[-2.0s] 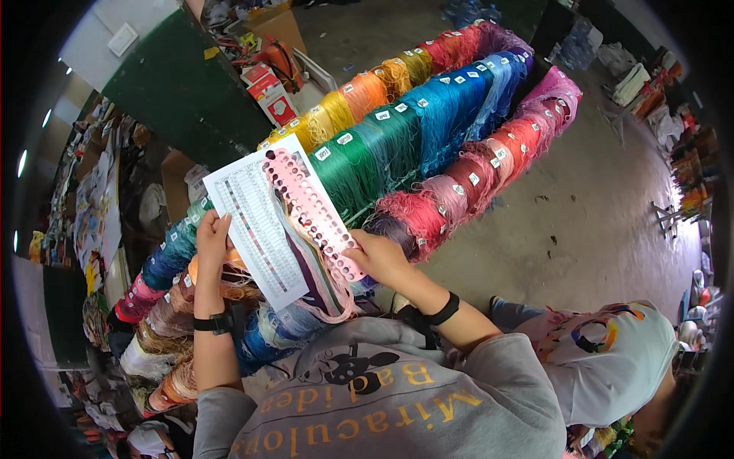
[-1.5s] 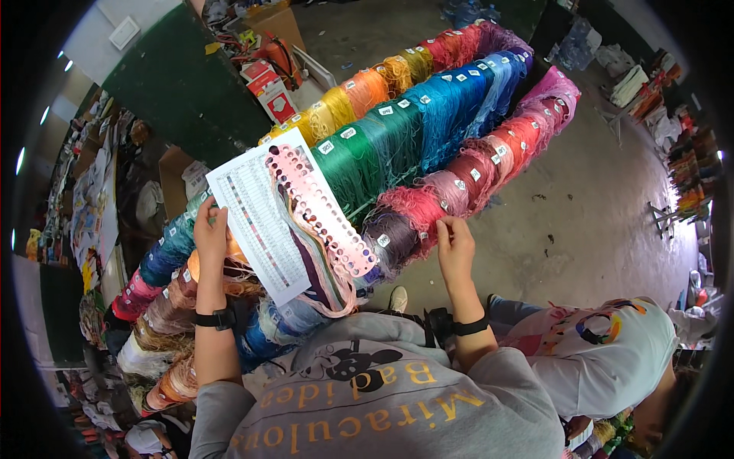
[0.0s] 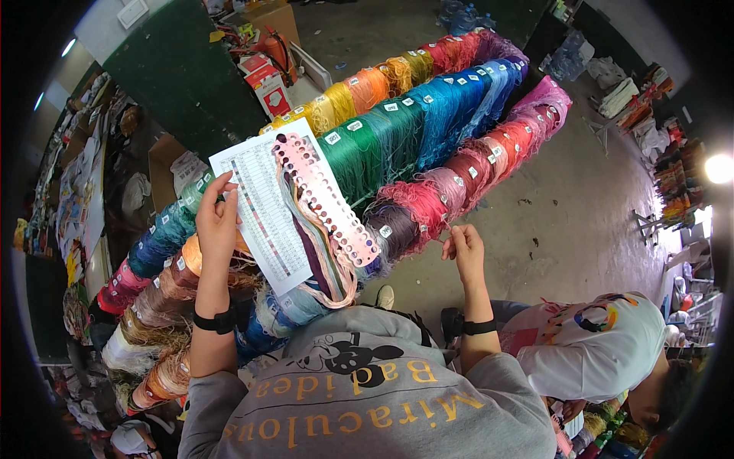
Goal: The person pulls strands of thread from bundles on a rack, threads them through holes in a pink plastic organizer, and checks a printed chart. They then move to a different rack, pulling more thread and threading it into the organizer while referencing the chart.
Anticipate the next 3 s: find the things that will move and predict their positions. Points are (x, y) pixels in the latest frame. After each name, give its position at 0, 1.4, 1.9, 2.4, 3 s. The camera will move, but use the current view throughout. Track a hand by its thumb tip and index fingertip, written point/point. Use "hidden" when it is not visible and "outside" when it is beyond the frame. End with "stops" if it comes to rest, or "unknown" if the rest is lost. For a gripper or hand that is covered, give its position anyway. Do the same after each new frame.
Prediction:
bright pink thread strand: (448, 225) (460, 231) (571, 216) (548, 191) (509, 156)
left hand: (234, 194)/(230, 175) (421, 230)/(433, 193) unknown
right hand: (456, 227)/(451, 234) (479, 234)/(471, 238) (712, 258)/(714, 252) unknown

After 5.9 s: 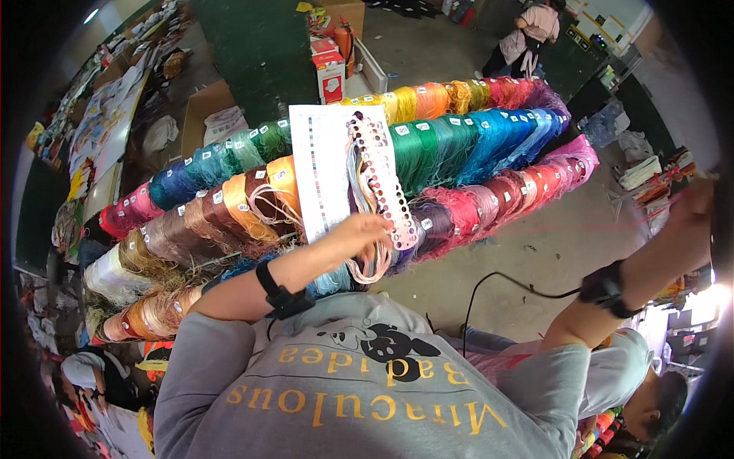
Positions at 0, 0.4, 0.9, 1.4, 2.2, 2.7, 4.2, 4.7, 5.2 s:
pink plastic thread organizer: (384, 178) (382, 177) (380, 177) (383, 175) (378, 175) (380, 177) (415, 177) stops
bright pink thread strand: (528, 232) (395, 249) (393, 250) (395, 243) (389, 229) hidden (297, 260) stops
left hand: (387, 234)/(394, 229) (393, 258)/(394, 253) (396, 252)/(397, 249) (397, 242)/(398, 239) (379, 218)/(394, 209) (397, 250)/(396, 244) (172, 275)/(183, 290) (173, 275)/(184, 291) (162, 274)/(172, 290)
right hand: (681, 175)/(679, 161) (405, 239)/(405, 238) (403, 235)/(403, 235) (406, 237)/(406, 235) (405, 237)/(406, 231) (405, 215)/(411, 204) (432, 203)/(429, 205) stops

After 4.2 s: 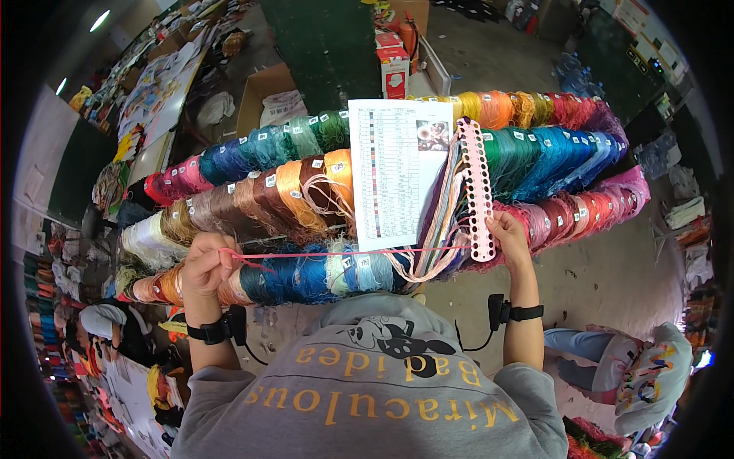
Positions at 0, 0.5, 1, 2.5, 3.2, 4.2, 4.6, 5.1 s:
bright pink thread strand: (344, 252) (343, 253) (341, 252) (296, 246) (405, 243) stops
left hand: (213, 251)/(223, 267) (214, 251)/(224, 268) (203, 248)/(211, 264) (180, 236)/(184, 234) (169, 222)/(174, 220) (285, 212)/(291, 213) (303, 237)/(310, 240) (313, 242)/(319, 244)
right hand: (489, 218)/(486, 218) (488, 218)/(485, 219) (487, 218)/(485, 219) (490, 220)/(493, 225) (482, 224)/(484, 224) (582, 119)/(582, 121) (563, 106)/(563, 106) (565, 112)/(561, 105)

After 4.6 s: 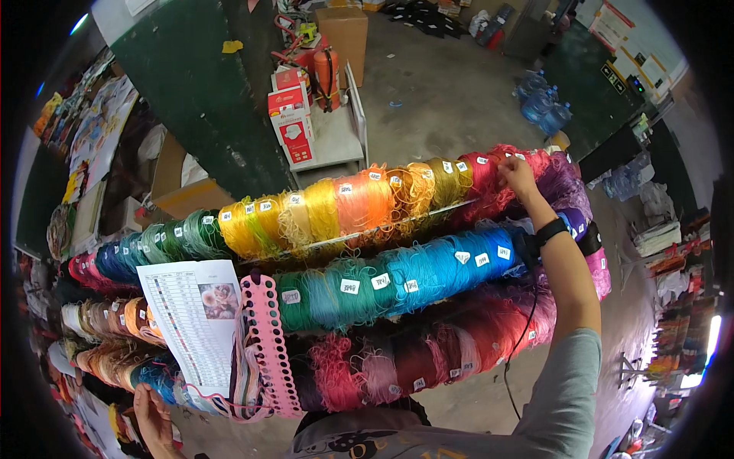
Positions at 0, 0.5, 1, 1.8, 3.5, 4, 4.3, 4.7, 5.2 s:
red thread strand: hidden hidden hidden hidden hidden (566, 123) (518, 97) (490, 165) (518, 151)
left hand: (139, 386)/(145, 387) (149, 388)/(154, 387) (146, 383)/(153, 381) (148, 400)/(154, 399) (535, 138)/(529, 111) (544, 129)/(536, 134) (490, 72)/(488, 57) (474, 167)/(487, 156) (475, 180)/(484, 163)
right hand: (498, 167)/(498, 166) (497, 179)/(492, 168) (512, 170)/(511, 168) (532, 142)/(529, 144) (549, 123)/(538, 131) (600, 133)/(598, 147) (527, 124)/(524, 128) (495, 159)/(489, 166) (519, 142)/(516, 146)

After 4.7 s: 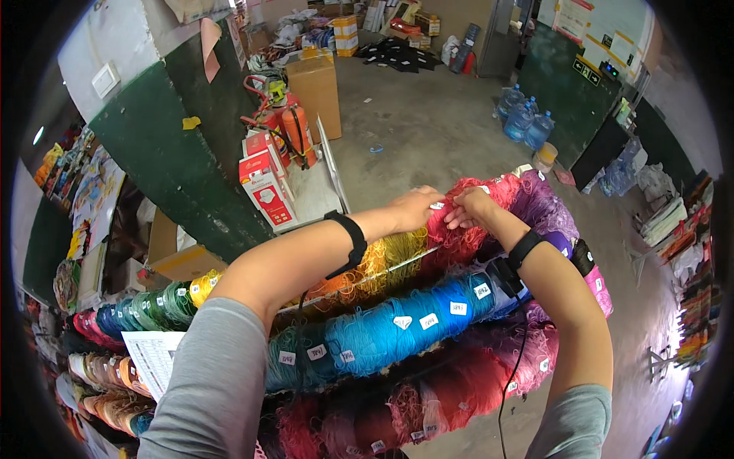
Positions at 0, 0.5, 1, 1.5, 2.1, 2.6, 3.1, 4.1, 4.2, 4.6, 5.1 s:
printed paper color chart: (155, 361) (155, 361) (155, 361) (155, 361) (155, 361) (155, 361) (155, 361) (155, 361) (155, 361) (155, 361) (174, 392)
pink plastic thread organizer: (237, 406) (237, 406) (237, 406) (237, 406) (243, 404) (248, 401) (249, 401) (256, 397) (256, 398) (249, 407) (246, 400)
bright pink thread strand: (188, 438) (188, 438) (188, 438) (188, 438) (188, 438) (188, 438) (188, 438) (188, 438) (188, 438) (188, 438) (205, 456)
red thread strand: (451, 204) (477, 183) hidden hidden outside (267, 458) (264, 454) outside outside outside (240, 450)
left hand: (431, 211)/(446, 196) (437, 224)/(447, 203) (435, 214)/(443, 197) (455, 220)/(462, 185) outside (257, 457)/(266, 452) (263, 455)/(269, 450) outside outside (135, 447)/(142, 449) (163, 400)/(167, 394)
right hand: (456, 197)/(450, 206) (476, 173)/(475, 177) unknown

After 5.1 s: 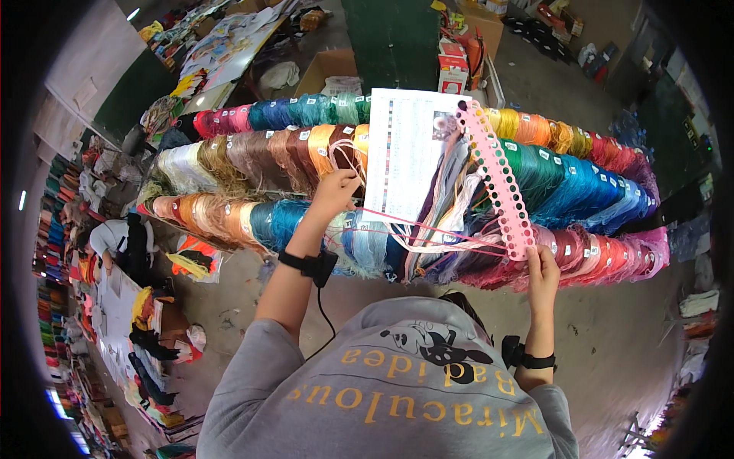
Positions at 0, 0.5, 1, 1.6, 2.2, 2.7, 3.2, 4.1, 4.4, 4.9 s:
printed paper color chart: (417, 155) (425, 167) (421, 164) (417, 155) (504, 184) (503, 191) (531, 189) (588, 178) (596, 175) (600, 174)
pink plastic thread organizer: (498, 178) (621, 278) (517, 291) (639, 294) (613, 214) (526, 195) (544, 198) (533, 199) stops
bright pink thread strand: (422, 227) (559, 303) hidden hidden hidden hidden hidden hidden hidden hidden
red thread strand: (436, 244) (539, 321) hidden hidden hidden hidden hidden hidden hidden hidden
left hand: (357, 178)/(356, 177) (373, 175)/(377, 186) (383, 185)/(386, 188) (374, 183)/(379, 184) (457, 196)/(459, 198) (455, 205)/(456, 208) (471, 199)/(470, 200) (520, 179)/(508, 175) (531, 174)/(519, 171) (538, 182)/(525, 180)
right hand: (534, 249)/(530, 251) (669, 302)/(671, 290) (554, 230)/(554, 218) (631, 303)/(645, 298) (614, 229)/(623, 212) (532, 198)/(540, 180) (560, 205)/(562, 183) (651, 170)/(648, 165) (651, 176)/(649, 174) (643, 178)/(643, 179)

